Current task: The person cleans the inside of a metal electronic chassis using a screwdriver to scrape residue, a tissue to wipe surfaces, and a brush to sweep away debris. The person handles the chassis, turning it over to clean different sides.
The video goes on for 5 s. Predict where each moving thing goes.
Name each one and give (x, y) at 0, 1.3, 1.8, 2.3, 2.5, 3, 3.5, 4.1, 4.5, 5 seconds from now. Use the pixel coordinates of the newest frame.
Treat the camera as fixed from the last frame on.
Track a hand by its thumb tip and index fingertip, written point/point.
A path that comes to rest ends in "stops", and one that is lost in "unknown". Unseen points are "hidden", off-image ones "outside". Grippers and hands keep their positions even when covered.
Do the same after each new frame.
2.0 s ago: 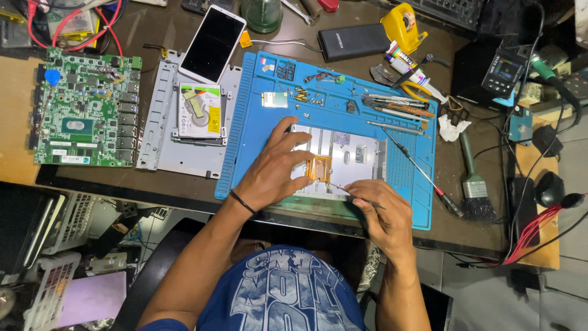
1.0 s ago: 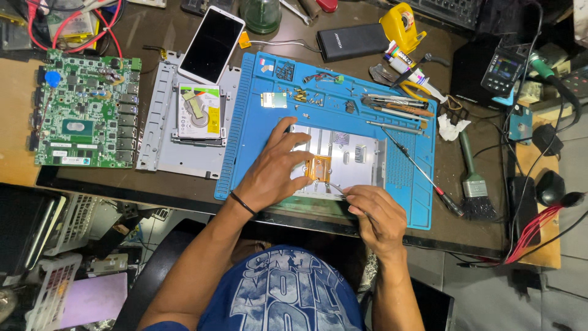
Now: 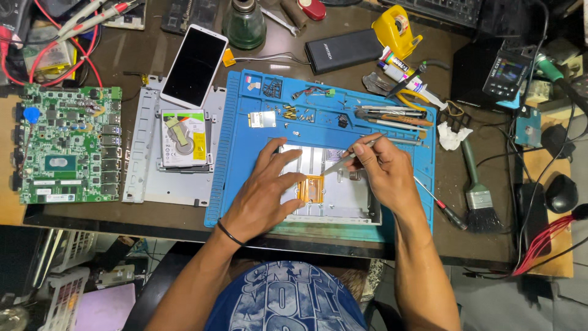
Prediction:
slim metal scraping tool: (352, 155) (410, 196) stops
crumpled white tissue: (452, 137) (446, 136) (381, 149) (295, 168) (295, 167) (299, 169) (310, 170) (297, 171) (315, 168) (330, 195)
left hand: (300, 209)/(303, 184) (300, 195)/(299, 167) (279, 177)/(280, 152) (282, 180)/(286, 161) (284, 176)/(287, 157) stops
right hand: (359, 149)/(355, 156) (448, 154)/(452, 149) (320, 171)/(317, 173) (308, 181)/(298, 176) (298, 177)/(302, 176) (320, 181)/(310, 183) (317, 179)/(322, 182) (305, 181)/(312, 182) (325, 179)/(331, 184) (335, 211)/(333, 198)

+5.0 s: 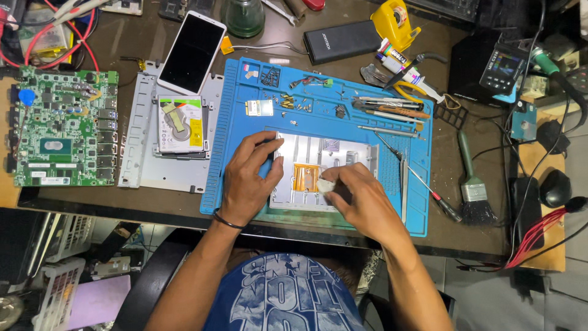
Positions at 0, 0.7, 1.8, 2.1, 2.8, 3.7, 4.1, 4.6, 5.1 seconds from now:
crumpled white tissue: (325, 185) (324, 184) (320, 168) (322, 164) (317, 166) (311, 165) (298, 163) stops
right hand: (331, 200)/(328, 187) (323, 193)/(325, 190) (320, 182)/(325, 178) (320, 179)/(326, 178) (323, 175)/(322, 173) (316, 176)/(319, 177) (302, 167)/(301, 167) (304, 168)/(307, 170) (300, 177)/(299, 169)

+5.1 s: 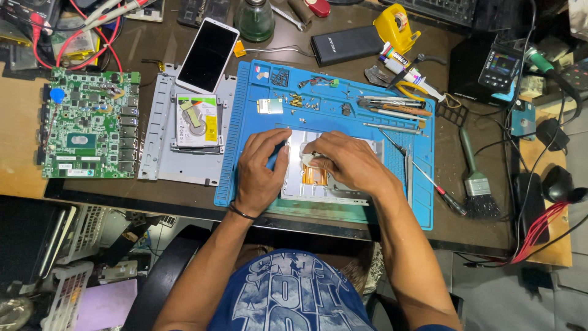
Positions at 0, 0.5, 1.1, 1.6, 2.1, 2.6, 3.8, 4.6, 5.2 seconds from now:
crumpled white tissue: (308, 156) (309, 158) (308, 157) (312, 151) (320, 154) (325, 156) (325, 161) (321, 161) (330, 169)
right hand: (309, 168)/(309, 161) (312, 169)/(310, 169) (313, 169)/(311, 171) (326, 170)/(323, 175) (330, 173)/(330, 178) (331, 173)/(331, 176) (327, 173)/(323, 170) (327, 172)/(323, 173) (329, 175)/(328, 172)

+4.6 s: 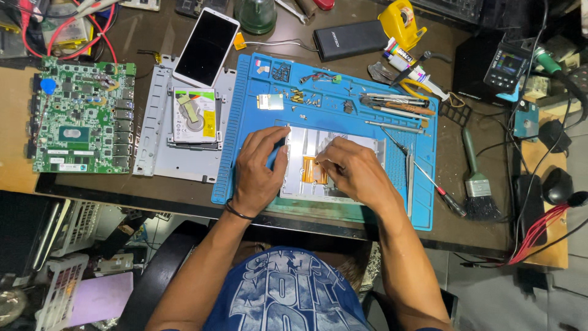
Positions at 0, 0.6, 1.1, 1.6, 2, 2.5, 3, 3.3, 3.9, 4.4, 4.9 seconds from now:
crumpled white tissue: (322, 159) (330, 168) (326, 181) (326, 161) (300, 154) (294, 175) (297, 182) (295, 173) (299, 141) (299, 157) (300, 156)
right hand: (327, 170)/(324, 172) (329, 174)/(328, 170) (328, 189)/(326, 189) (329, 169)/(325, 166) (314, 167)/(308, 167) (314, 184)/(304, 184) (317, 189)/(313, 190) (312, 180)/(311, 184) (317, 152)/(310, 151) (320, 164)/(305, 165) (309, 169)/(302, 170)

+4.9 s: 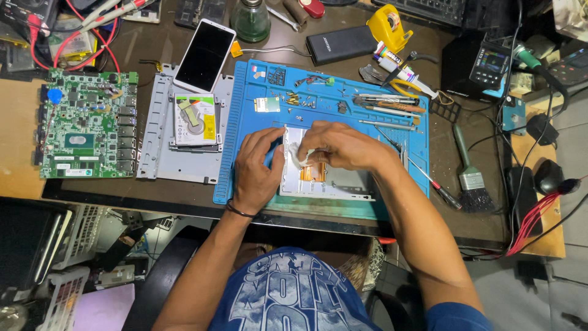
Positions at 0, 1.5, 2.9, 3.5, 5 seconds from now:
crumpled white tissue: (298, 154) (297, 155) (294, 165) (296, 161) (437, 153)
right hand: (307, 167)/(300, 168) (324, 166)/(309, 172) (316, 170)/(309, 181) (319, 163)/(308, 175) (433, 171)/(434, 163)

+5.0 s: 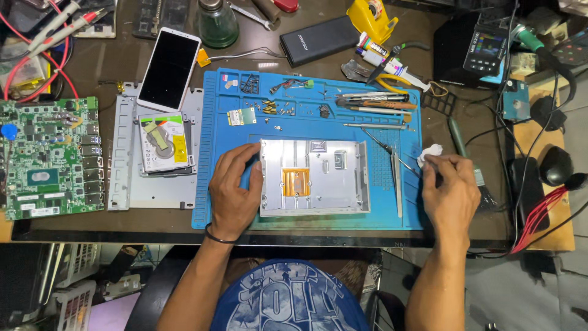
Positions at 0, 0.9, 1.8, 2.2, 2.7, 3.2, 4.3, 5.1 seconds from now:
silver metal chassis: (313, 177) (312, 178) (315, 178) (327, 199) (333, 218) (349, 232) (322, 179) (311, 177)
crumpled white tissue: (430, 154) (444, 141) stops
left hand: (258, 168)/(260, 151) (252, 167)/(255, 149) (268, 166)/(261, 146) (278, 219)/(257, 185) (280, 247)/(271, 206) (311, 297)/(318, 244) (270, 222)/(258, 179) (259, 216)/(247, 179)
right hand: (428, 172)/(428, 164) (457, 161)/(457, 146) (366, 178)/(374, 193) (378, 213)/(383, 208) (377, 231)/(396, 207) (373, 223)/(389, 203) (401, 184)/(409, 185) (400, 189)/(411, 200)

